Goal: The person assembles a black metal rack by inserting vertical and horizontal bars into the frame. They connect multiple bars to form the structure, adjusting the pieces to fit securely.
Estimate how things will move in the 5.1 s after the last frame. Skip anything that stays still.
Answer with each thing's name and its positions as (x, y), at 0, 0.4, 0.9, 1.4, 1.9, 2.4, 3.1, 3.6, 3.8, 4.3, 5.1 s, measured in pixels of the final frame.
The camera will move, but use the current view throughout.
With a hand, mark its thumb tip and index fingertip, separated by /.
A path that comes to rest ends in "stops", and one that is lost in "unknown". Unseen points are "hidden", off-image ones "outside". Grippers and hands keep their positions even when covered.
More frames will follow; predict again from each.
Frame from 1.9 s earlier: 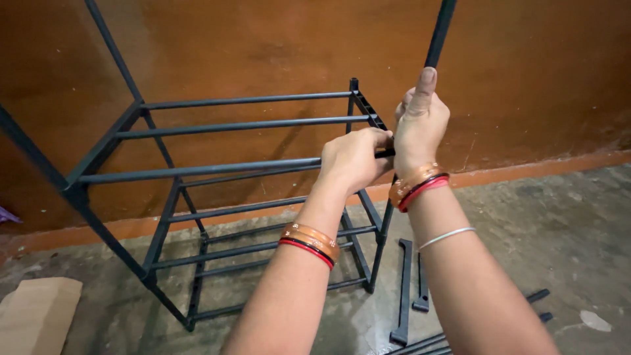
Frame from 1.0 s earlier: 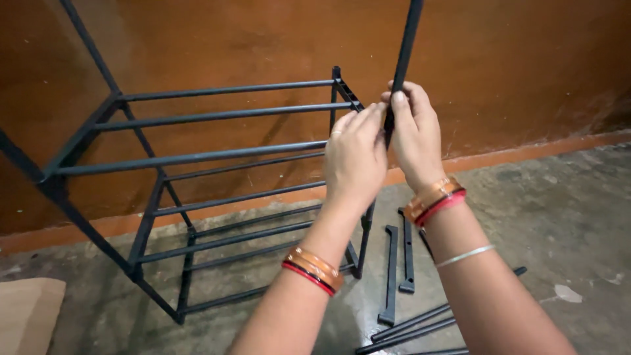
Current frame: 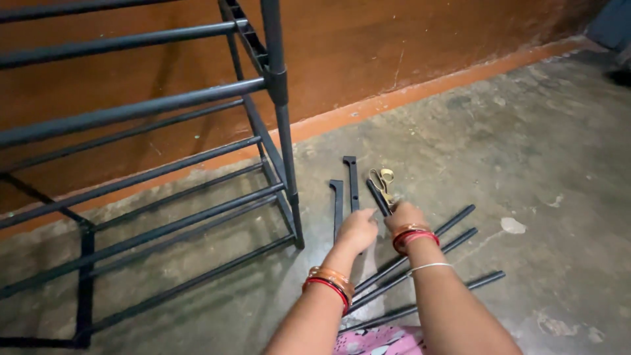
black metal rack frame: (148, 163) (148, 163) (148, 163) (147, 166) (191, 165) (194, 172) (218, 155) (208, 155) (208, 151) (209, 147) (199, 149)
black metal rod: (272, 25) (272, 25) (272, 25) outside (106, 48) outside outside outside outside outside hidden
black metal rod: (382, 200) (391, 207) (337, 119) (258, 15) (288, 29) outside (102, 48) (145, 77) (139, 66) (135, 27) hidden
left hand: (375, 220)/(376, 209) (375, 218)/(369, 205) (358, 151)/(342, 126) (168, 73)/(174, 107) (45, 130)/(51, 175) outside outside outside unknown
right hand: (390, 220)/(394, 211) (392, 231)/(397, 226) (359, 150)/(353, 138) (306, 86)/(287, 87) (324, 79)/(315, 86) (318, 67)/(306, 76) (310, 98)/(298, 101) (297, 100)/(284, 107) (288, 100)/(273, 111) (304, 74)/(279, 78) (254, 9)/(268, 42)

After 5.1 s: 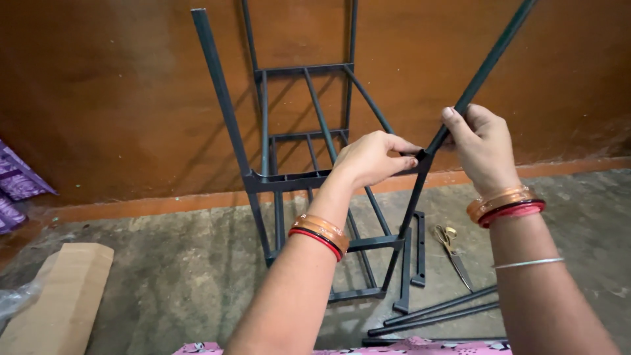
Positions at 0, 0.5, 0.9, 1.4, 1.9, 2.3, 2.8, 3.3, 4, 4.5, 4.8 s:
black metal rod: (480, 77) (470, 76) (451, 74) (459, 64) (451, 77) (455, 69) (455, 72) (459, 74) (462, 65) (457, 72) (455, 77)
left hand: (416, 163)/(417, 150) (414, 166)/(416, 154) (411, 166)/(417, 156) (411, 164)/(413, 153) (414, 164)/(416, 156) (412, 164)/(413, 157) (415, 164)/(415, 156) (412, 160)/(415, 151) (420, 162)/(418, 156) (415, 160)/(415, 142) (352, 114)/(347, 99)
right hand: (446, 109)/(441, 122) (440, 120)/(439, 121) (429, 126)/(440, 126) (466, 58)/(447, 105) (462, 62)/(435, 101) (470, 57)/(448, 102) (470, 56)/(446, 103) (464, 61)/(440, 97) (472, 68)/(449, 107) (463, 69)/(440, 102) (435, 118)/(428, 124)

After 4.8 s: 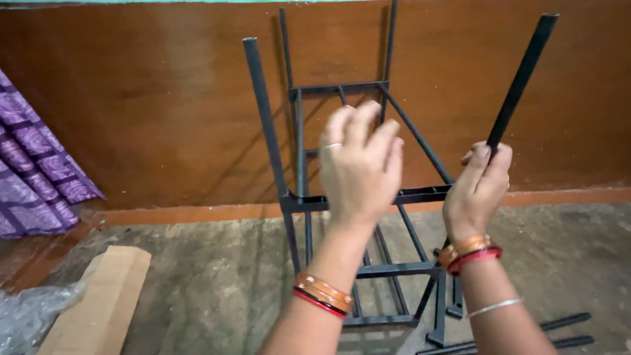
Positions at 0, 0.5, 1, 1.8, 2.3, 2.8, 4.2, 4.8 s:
black metal rack frame: (355, 197) (356, 201) (355, 211) (327, 205) (341, 192) (331, 201) (343, 190) (372, 180)
black metal rod: (267, 118) (280, 125) (419, 158) (487, 122) (549, 106) (547, 100) (548, 105) (548, 105)
black metal rod: (508, 106) (517, 101) (542, 84) (479, 68) (480, 60) (454, 55) (476, 41) (476, 41)
left hand: (397, 143)/(393, 128) (293, 139)/(289, 124) (426, 192)/(415, 155) (450, 182)/(407, 193) (477, 175)/(445, 189) (479, 182)/(452, 187) (482, 177)/(457, 174) (489, 179)/(464, 175)
right hand: (484, 149)/(475, 153) (430, 186)/(495, 185) (486, 162)/(510, 158) (470, 137)/(449, 153) (490, 165)/(488, 152) (494, 158)/(490, 146) (529, 181)/(516, 175) (499, 277)/(498, 278)

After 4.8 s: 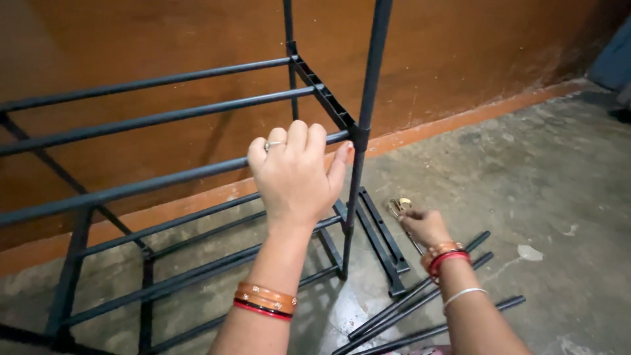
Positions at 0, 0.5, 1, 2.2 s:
black metal rack frame: (192, 187) (147, 197) (151, 204) (168, 198)
black plastic end bar: (378, 247) (378, 247) (374, 224) outside
left hand: (349, 146)/(319, 147) (336, 139)/(310, 148) (345, 148)/(320, 154) (344, 148)/(324, 153)
right hand: (403, 220)/(403, 219) (390, 275)/(396, 263) (384, 231)/(394, 239) (457, 55)/(495, 12)

